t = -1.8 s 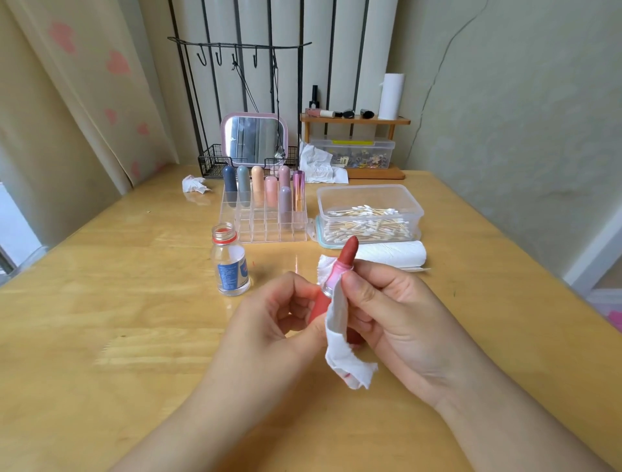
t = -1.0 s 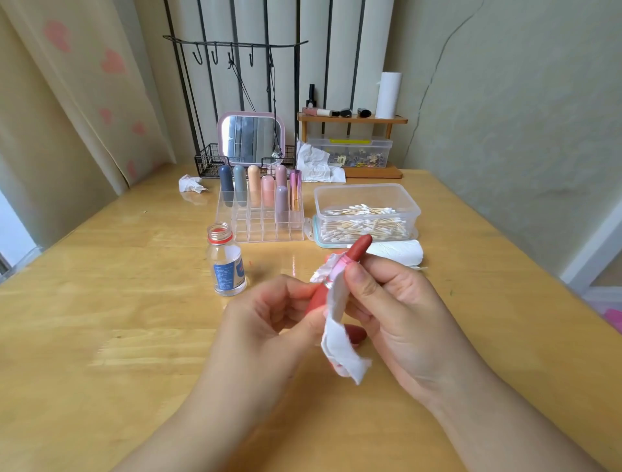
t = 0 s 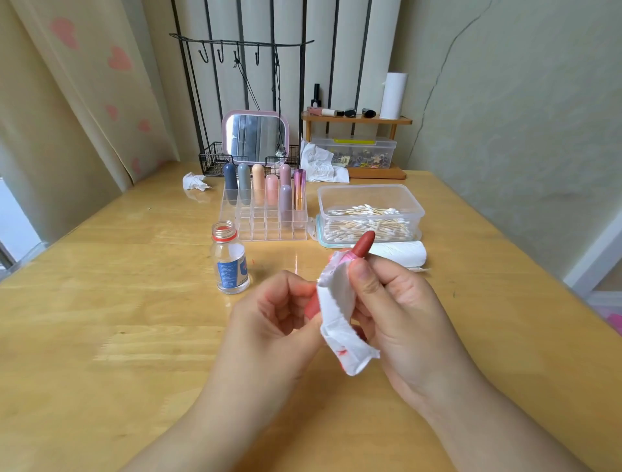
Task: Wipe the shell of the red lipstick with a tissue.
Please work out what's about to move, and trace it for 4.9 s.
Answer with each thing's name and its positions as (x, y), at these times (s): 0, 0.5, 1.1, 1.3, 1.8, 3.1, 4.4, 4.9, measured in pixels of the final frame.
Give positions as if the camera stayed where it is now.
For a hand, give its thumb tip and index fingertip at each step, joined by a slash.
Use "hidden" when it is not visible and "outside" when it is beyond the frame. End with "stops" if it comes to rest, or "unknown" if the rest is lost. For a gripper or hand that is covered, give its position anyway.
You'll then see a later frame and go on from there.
red lipstick: (345, 264) (338, 263) (336, 270) (341, 271) (343, 270) (344, 274) (341, 275) (332, 280)
stained white tissue: (339, 315) (336, 316) (333, 328) (330, 329) (329, 327) (327, 334) (317, 322) (315, 316)
left hand: (352, 323)/(332, 310) (349, 317)/(331, 298) (343, 311)/(315, 288) (330, 287)/(336, 300) (332, 294)/(327, 294) (345, 305)/(316, 294) (338, 297)/(326, 295) (334, 322)/(328, 281)
right hand: (346, 261)/(319, 279) (353, 267)/(318, 279) (347, 270)/(320, 270) (358, 274)/(326, 267) (356, 269)/(326, 273) (343, 275)/(318, 274) (340, 269)/(317, 274) (333, 266)/(325, 288)

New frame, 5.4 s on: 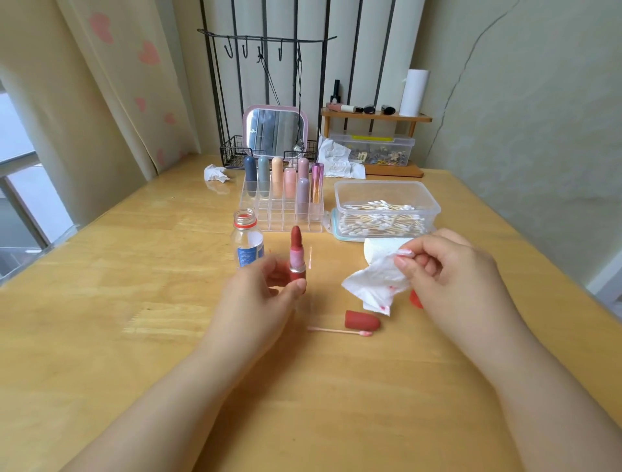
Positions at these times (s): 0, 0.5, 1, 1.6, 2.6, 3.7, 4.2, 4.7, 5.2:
red lipstick: (296, 261) (302, 277) (302, 252) stops
stained white tissue: (377, 283) (422, 355) (406, 353) (372, 305) (352, 278) (374, 278) (375, 279) (370, 268) (374, 276)
red lipstick cap: (362, 320) (362, 320) (364, 287) (347, 283) (342, 279) (348, 293) (347, 295) (345, 286) (340, 289)
left hand: (302, 281)/(305, 275) (304, 288)/(302, 283) (295, 295)/(284, 278) (338, 279)/(352, 287) (336, 283)/(353, 282) (338, 283)/(355, 297) (346, 283)/(356, 293) (333, 289)/(344, 284) (339, 294)/(342, 293)
right hand: (398, 260)/(393, 262) (360, 297)/(359, 292) (354, 294)/(356, 292) (365, 289)/(347, 270) (348, 274)/(360, 264) (347, 295)/(358, 293) (341, 294)/(355, 293) (351, 290)/(351, 286) (348, 289)/(353, 290)

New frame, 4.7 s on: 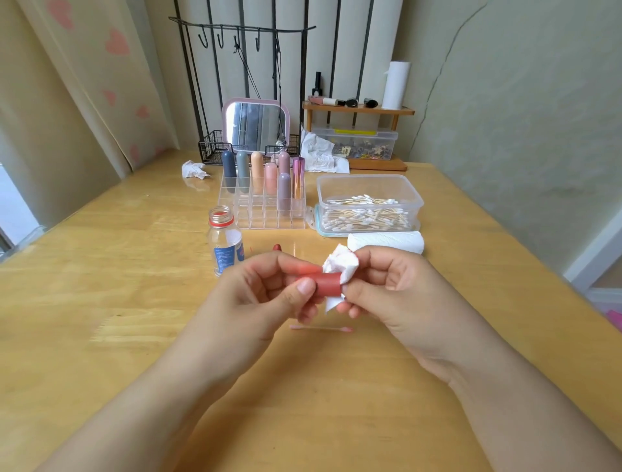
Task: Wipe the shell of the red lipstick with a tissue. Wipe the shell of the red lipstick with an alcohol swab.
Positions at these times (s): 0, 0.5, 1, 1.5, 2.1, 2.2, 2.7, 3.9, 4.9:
red lipstick: (277, 248) (277, 248) (277, 248) (277, 248) (277, 248) (277, 248) (262, 267) (278, 256) (278, 237)
stained white tissue: (340, 268) (344, 276) (367, 249) (336, 275) (349, 272) stops
red lipstick cap: (324, 285) (320, 289) (307, 290) (248, 310) (231, 291) stops
pink-stained cotton swab: (322, 328) (322, 328) (322, 328) (322, 328) (319, 293) (318, 292) (318, 276) (347, 255) (350, 239)
left hand: (311, 288)/(324, 283) (318, 294)/(321, 292) (316, 294)/(300, 283) (255, 293)/(258, 291) (282, 287)/(266, 262) (291, 290)/(278, 272) (285, 274)/(278, 273) (327, 285)/(314, 284) (307, 260)/(337, 263)
right hand: (331, 288)/(330, 285) (328, 288)/(332, 288) (366, 256)/(365, 254) (335, 290)/(336, 287) (329, 293)/(320, 294) (325, 292)/(313, 293) (324, 279)/(317, 285) (350, 263)/(342, 257) (360, 244)/(348, 249)

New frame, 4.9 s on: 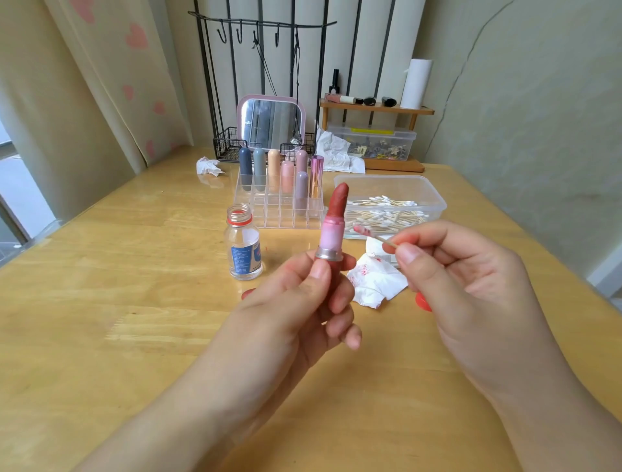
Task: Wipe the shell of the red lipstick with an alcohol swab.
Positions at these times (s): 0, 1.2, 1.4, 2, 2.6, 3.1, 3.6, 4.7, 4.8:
red lipstick: (331, 243) (345, 255) (344, 254) (346, 259) (340, 259) (346, 258) stops
pink-stained cotton swab: (392, 244) (392, 248) (404, 249) (395, 251) (405, 254) (398, 252) (398, 253) (396, 251) (402, 250)
left hand: (337, 265)/(370, 269) (342, 280)/(370, 287) (341, 281)/(371, 288) (347, 280)/(360, 290) (357, 284)/(354, 283) (345, 276)/(382, 292) (352, 286)/(356, 287) (343, 275)/(382, 292) (346, 273)/(382, 291)

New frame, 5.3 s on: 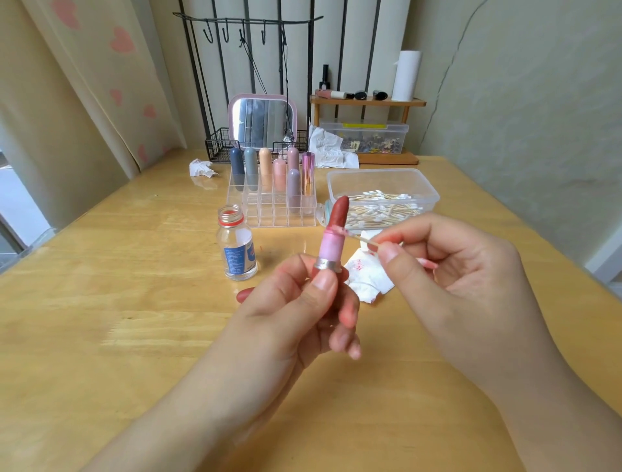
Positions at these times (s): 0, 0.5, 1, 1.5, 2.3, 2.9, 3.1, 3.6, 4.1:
red lipstick: (329, 255) (325, 251) (332, 253) (327, 254) (320, 238) (327, 246) stops
pink-stained cotton swab: (381, 248) (379, 256) (380, 265) (372, 257) (370, 259) (371, 264) (374, 252) (370, 264) (378, 258)
left hand: (338, 278)/(348, 281) (317, 272)/(328, 272) (342, 293)/(319, 266) (342, 287)/(311, 262) (311, 259)/(343, 262) (316, 261)/(361, 277) (323, 256)/(360, 265) (318, 259)/(360, 278) (322, 270)/(348, 283)
right hand: (374, 254)/(371, 253) (379, 262)/(368, 269) (378, 269)/(370, 277) (368, 262)/(363, 273) (372, 262)/(361, 269) (373, 264)/(361, 272) (377, 257)/(364, 261) (371, 266)/(360, 274) (378, 261)/(369, 268)

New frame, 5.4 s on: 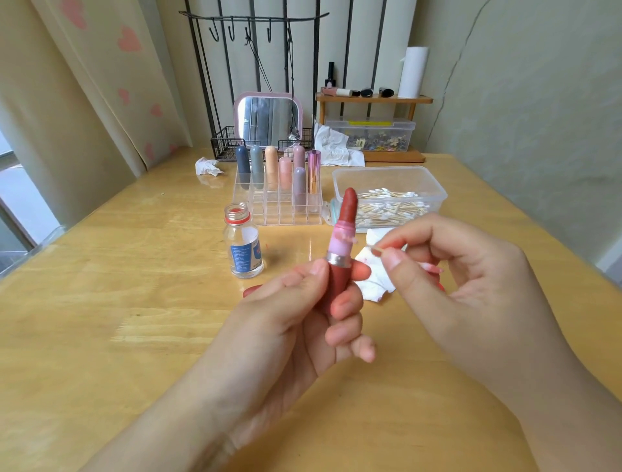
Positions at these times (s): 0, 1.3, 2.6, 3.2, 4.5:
red lipstick: (340, 251) (342, 251) (344, 255) (328, 245) (334, 243)
pink-stained cotton swab: (384, 253) (389, 260) (382, 270) (374, 267) (371, 262)
left hand: (343, 265)/(378, 273) (349, 262)/(380, 278) (368, 288)/(337, 270) (347, 277)/(328, 257) (323, 261)/(360, 271)
right hand: (387, 260)/(376, 265) (390, 263)/(383, 276) (379, 274)/(381, 288) (376, 265)/(368, 286) (374, 260)/(368, 284)

